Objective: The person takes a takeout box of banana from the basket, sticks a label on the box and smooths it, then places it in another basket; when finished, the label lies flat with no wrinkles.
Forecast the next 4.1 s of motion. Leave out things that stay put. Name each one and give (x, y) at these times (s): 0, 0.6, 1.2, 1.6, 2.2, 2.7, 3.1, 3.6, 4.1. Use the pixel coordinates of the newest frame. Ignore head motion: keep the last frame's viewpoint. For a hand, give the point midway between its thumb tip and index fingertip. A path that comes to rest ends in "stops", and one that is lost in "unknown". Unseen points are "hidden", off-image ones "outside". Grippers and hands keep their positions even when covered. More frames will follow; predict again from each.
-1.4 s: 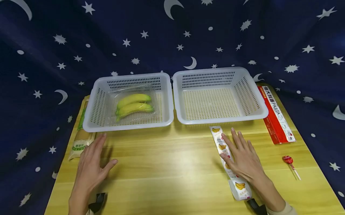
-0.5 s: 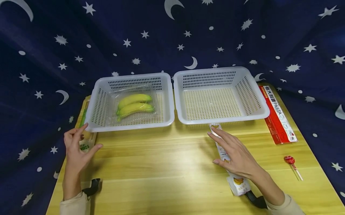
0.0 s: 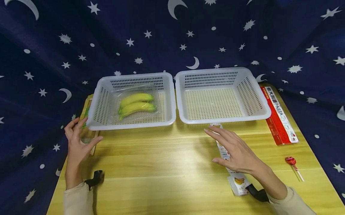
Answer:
left hand: (96, 127) (97, 125) (99, 122) stops
right hand: (212, 146) (203, 130) (190, 103) (175, 98) (156, 88) (150, 88) (149, 89) (148, 93) (147, 93)

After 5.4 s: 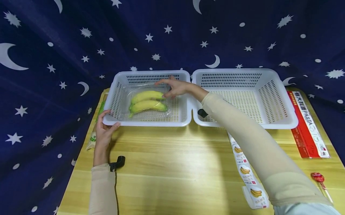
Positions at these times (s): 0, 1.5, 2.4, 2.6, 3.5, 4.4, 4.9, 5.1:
clear plastic box of bananas: (147, 102) (151, 98) (153, 95) (155, 97) (170, 127) (184, 160) (184, 158) (185, 157)
right hand: (162, 91) (165, 84) (171, 79) (176, 81) (201, 108) (212, 147) stops

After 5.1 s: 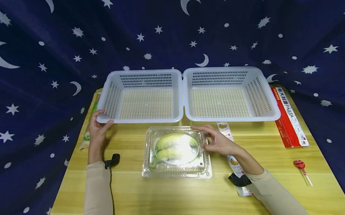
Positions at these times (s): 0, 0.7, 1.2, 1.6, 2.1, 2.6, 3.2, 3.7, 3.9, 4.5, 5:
strip of banana labels: (234, 161) (234, 161) (234, 161) (234, 161) (234, 161) (234, 161) (234, 161) (234, 161) (234, 161) (243, 159) (240, 159)
banana sticker label: (235, 165) (235, 165) (235, 165) (235, 165) (235, 165) (235, 165) (235, 165) (235, 165) (235, 165) (247, 164) (246, 167)
left hand: (110, 116) (110, 116) (110, 116) (110, 116) (110, 116) (113, 115) (135, 117) (158, 126) (160, 128) stops
right hand: (202, 139) (202, 137) (201, 137) (201, 137) (202, 136) (202, 136) (203, 137) (215, 136) (221, 134) (229, 139) (229, 138)

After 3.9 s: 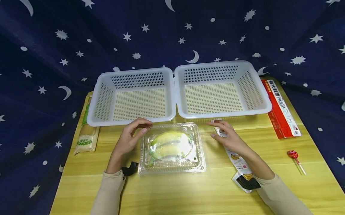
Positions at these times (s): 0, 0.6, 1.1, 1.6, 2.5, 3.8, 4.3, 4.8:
strip of banana labels: (234, 156) (236, 154) (234, 154) (230, 152) (223, 150) (210, 127) (207, 128) (206, 119)
banana sticker label: (237, 161) (240, 158) (240, 161) (238, 161) (227, 157) (213, 137) (208, 133) (208, 119)
left hand: (152, 127) (153, 128) (154, 128) (154, 128) (154, 129) (196, 147) (203, 134) (203, 122)
right hand: (214, 130) (223, 134) (223, 134) (220, 134) (218, 133) (212, 110) (210, 115) (212, 112)

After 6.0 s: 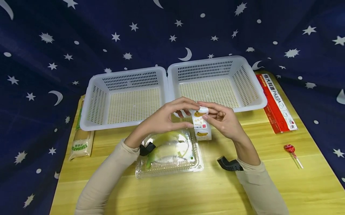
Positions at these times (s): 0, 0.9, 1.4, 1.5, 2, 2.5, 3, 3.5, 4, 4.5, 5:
strip of banana labels: (201, 124) (203, 124) (204, 123) (204, 123) (204, 123) (202, 122) (199, 119) (197, 123) (209, 134) (218, 133) (221, 150)
banana sticker label: (200, 119) (202, 122) (202, 122) (202, 122) (202, 122) (200, 119) (197, 116) (193, 116) (182, 120) (167, 135) (166, 137)
left hand: (200, 118) (201, 121) (202, 122) (202, 122) (202, 122) (199, 121) (192, 120) (186, 120) (169, 126) (158, 137) (157, 137)
right hand: (206, 111) (207, 111) (208, 111) (208, 111) (208, 111) (209, 111) (209, 111) (208, 112) (216, 122) (224, 137) (225, 150)

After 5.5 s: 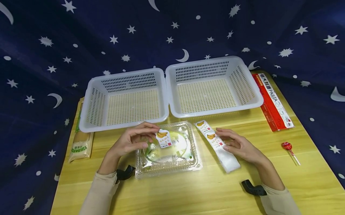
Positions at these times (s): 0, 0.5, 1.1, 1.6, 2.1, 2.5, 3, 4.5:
banana sticker label: (164, 139) (165, 144) (167, 146) stops
left hand: (156, 139) (157, 146) (160, 147) (162, 146) (162, 147) (162, 147) (162, 146) (144, 144)
right hand: (226, 141) (217, 139) (185, 147) (184, 149) (182, 151) (181, 154) (181, 155) (185, 151)

